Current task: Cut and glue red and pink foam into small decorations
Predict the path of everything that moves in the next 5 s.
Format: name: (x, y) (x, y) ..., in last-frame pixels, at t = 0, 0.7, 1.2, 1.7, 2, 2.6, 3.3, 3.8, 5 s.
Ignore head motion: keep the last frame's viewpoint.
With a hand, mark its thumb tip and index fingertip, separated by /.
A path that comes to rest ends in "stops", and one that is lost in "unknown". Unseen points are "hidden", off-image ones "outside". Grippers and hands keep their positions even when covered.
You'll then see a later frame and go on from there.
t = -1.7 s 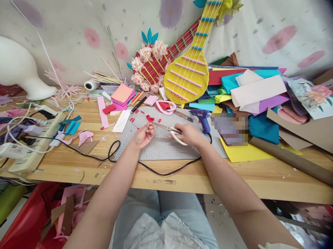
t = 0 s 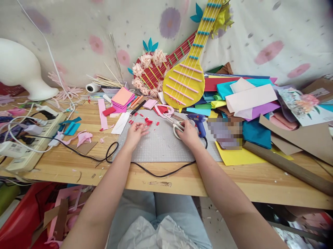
left hand: (144, 125)/(143, 125) (132, 121)/(131, 115) (136, 129)/(133, 129) (126, 124)/(131, 121) (128, 127)/(134, 125) (128, 123)/(132, 118) (131, 123)/(133, 122) (130, 122)/(131, 123) (131, 123)/(132, 132)
right hand: (177, 130)/(180, 126) (177, 131)/(177, 128) (177, 131)/(177, 127) (177, 131)/(177, 128) (176, 131)/(177, 128) (177, 131)/(177, 128) (154, 117)/(154, 117) (152, 116)/(152, 115) (153, 118)/(150, 114)

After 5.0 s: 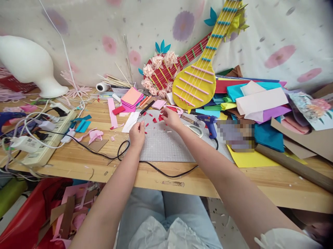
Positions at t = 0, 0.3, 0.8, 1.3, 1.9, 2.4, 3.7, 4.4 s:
blue hot glue gun: (209, 122) (209, 122) (209, 122) (209, 122) (210, 122) (197, 122) (182, 128) (180, 129)
small red foam piece: (161, 118) (162, 129) (166, 131) (173, 137) stops
thin white-tipped stick: hidden hidden (160, 128) (167, 132) (162, 128) stops
left hand: (142, 122)/(143, 130) (161, 128)/(157, 124) (167, 135)/(163, 127) (165, 133)/(164, 129) (161, 131)/(160, 132) stops
right hand: (163, 117)/(160, 114) (162, 126)/(161, 122) (164, 128)/(165, 126) (174, 133)/(173, 131) (206, 128)/(214, 128) (190, 125)/(191, 129) (176, 132)/(177, 130) (175, 134)/(177, 132)

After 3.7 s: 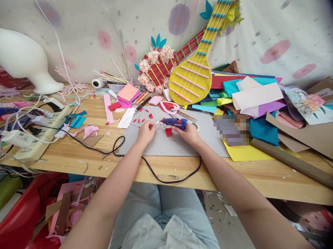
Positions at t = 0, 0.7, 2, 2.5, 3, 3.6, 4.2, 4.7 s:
blue hot glue gun: (177, 123) (175, 124) hidden (209, 117) stops

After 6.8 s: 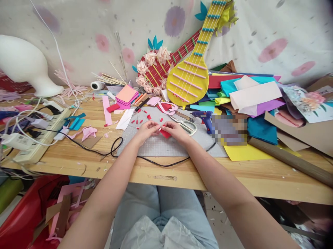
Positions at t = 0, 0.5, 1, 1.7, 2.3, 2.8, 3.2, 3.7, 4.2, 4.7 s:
small red foam piece: (165, 133) (164, 125) (161, 119) (158, 121) (158, 123) stops
left hand: (161, 126)/(158, 126) (160, 124)/(154, 123) (156, 120)/(150, 121) (155, 123)/(151, 122) (156, 124)/(149, 122) (157, 123)/(145, 122) (157, 123)/(144, 122) (156, 123)/(143, 122) (156, 123)/(143, 122) (159, 125)/(146, 123)
right hand: (160, 126)/(162, 129) (164, 120)/(162, 121) (156, 129)/(159, 126) (159, 130)/(160, 129) (158, 124)/(160, 126) (159, 122)/(161, 126) (159, 123)/(161, 126) (159, 123)/(161, 126) (159, 123)/(163, 123) (156, 128)/(163, 122)

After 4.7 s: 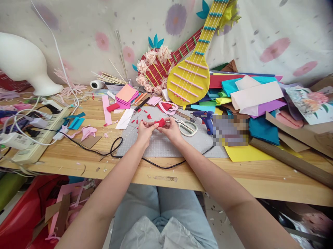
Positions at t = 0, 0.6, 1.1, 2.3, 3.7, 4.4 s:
left hand: (159, 125)/(146, 123) (157, 123)/(144, 121) (158, 122)/(148, 120) (158, 121)/(153, 121) (161, 124)/(160, 125) (163, 125)/(160, 126)
right hand: (156, 128)/(163, 122) (156, 129)/(164, 123) (159, 129)/(167, 122) (158, 129)/(166, 122) (162, 124)/(162, 123) (159, 124)/(163, 122)

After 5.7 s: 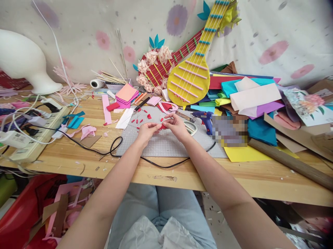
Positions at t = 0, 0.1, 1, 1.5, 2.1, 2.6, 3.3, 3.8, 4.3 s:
left hand: (163, 125)/(160, 126) (163, 125)/(160, 126) (160, 122)/(155, 125) (167, 119)/(162, 122) stops
right hand: (162, 123)/(166, 119) (162, 123)/(166, 119) (157, 128)/(162, 121) (164, 124)/(171, 118) (163, 124)/(169, 119) (165, 122)/(170, 118) (164, 122)/(171, 118) (162, 124)/(169, 117) (163, 124)/(170, 118)

